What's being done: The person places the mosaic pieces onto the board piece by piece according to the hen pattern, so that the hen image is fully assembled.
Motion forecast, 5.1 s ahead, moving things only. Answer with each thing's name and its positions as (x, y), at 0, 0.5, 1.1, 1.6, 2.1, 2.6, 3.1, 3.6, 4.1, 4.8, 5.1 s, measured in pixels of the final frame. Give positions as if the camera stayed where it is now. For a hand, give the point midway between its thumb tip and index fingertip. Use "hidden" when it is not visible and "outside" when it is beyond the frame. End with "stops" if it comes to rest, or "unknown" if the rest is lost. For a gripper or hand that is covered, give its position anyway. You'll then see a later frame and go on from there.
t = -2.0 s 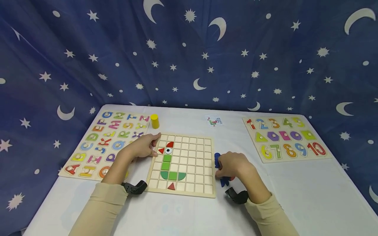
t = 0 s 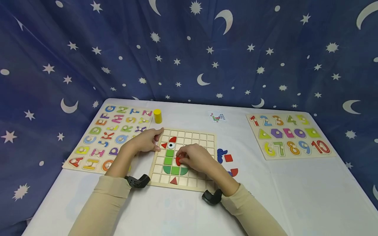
red square mosaic piece: (229, 158) (229, 158) (229, 158) (229, 158) (229, 157) (230, 154) (232, 152) (221, 147) (190, 155) (185, 162) (185, 162)
right hand: (177, 159) (175, 161) (177, 160) (219, 150) (230, 157) (231, 156) (233, 154) (222, 147) (192, 154) (186, 160) (186, 161)

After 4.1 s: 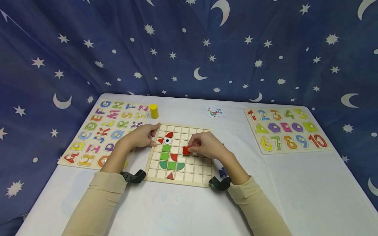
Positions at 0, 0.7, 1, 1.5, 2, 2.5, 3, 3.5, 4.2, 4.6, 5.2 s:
red square mosaic piece: (187, 151) (181, 158) stops
red quarter-circle mosaic piece: (232, 166) (232, 166) (232, 166) (232, 166) (232, 166) (232, 166) (231, 166) (231, 148) (231, 143) (229, 142) (197, 150)
right hand: (189, 150) (182, 156) (183, 157) (183, 158) (184, 158) (218, 149) (229, 157) (229, 148) (228, 145) (228, 143) (198, 150)

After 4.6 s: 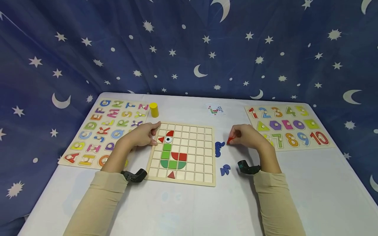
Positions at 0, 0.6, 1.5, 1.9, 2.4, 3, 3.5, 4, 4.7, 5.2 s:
red quarter-circle mosaic piece: (230, 140) (197, 149) (190, 158) stops
blue semicircle mosaic piece: (223, 144) (223, 144) (223, 144) (223, 144) (223, 144) (223, 144) (223, 144) (222, 143) (202, 144) (194, 150)
right hand: (229, 141) (199, 149) (191, 157) (191, 157) (190, 157) (208, 143) (222, 144) (222, 144) (202, 145) (193, 151)

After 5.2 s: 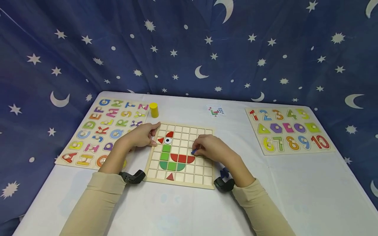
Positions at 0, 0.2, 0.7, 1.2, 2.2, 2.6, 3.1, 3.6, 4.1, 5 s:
right hand: (193, 153) (192, 153) (191, 153) (193, 152) (192, 154) (191, 154) (191, 153) (210, 143) (217, 145) (217, 145)

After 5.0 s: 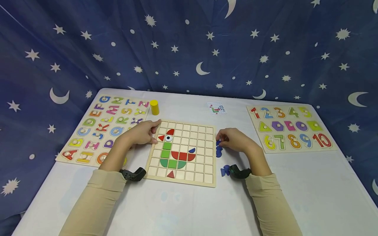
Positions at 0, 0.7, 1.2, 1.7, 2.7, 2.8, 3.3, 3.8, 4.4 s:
blue semicircle mosaic piece: (218, 142) (218, 141) (219, 141) (220, 138) (202, 144) stops
right hand: (218, 143) (218, 142) (218, 142) (219, 139) (202, 142) stops

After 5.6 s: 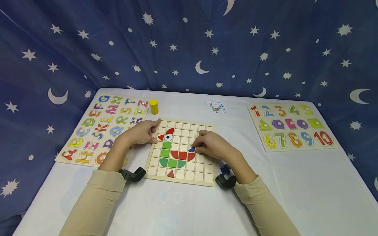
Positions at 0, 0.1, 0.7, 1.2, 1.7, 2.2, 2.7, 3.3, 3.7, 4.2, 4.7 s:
blue semicircle mosaic piece: (219, 147) (219, 147) (219, 147) (219, 147) (219, 147) (219, 147) (218, 146) (218, 145) (218, 140) (211, 143) (209, 142)
right hand: (193, 150) (193, 150) (192, 151) (203, 142) (206, 141) (218, 147) (218, 148) (218, 145) (217, 140) (210, 143) (208, 142)

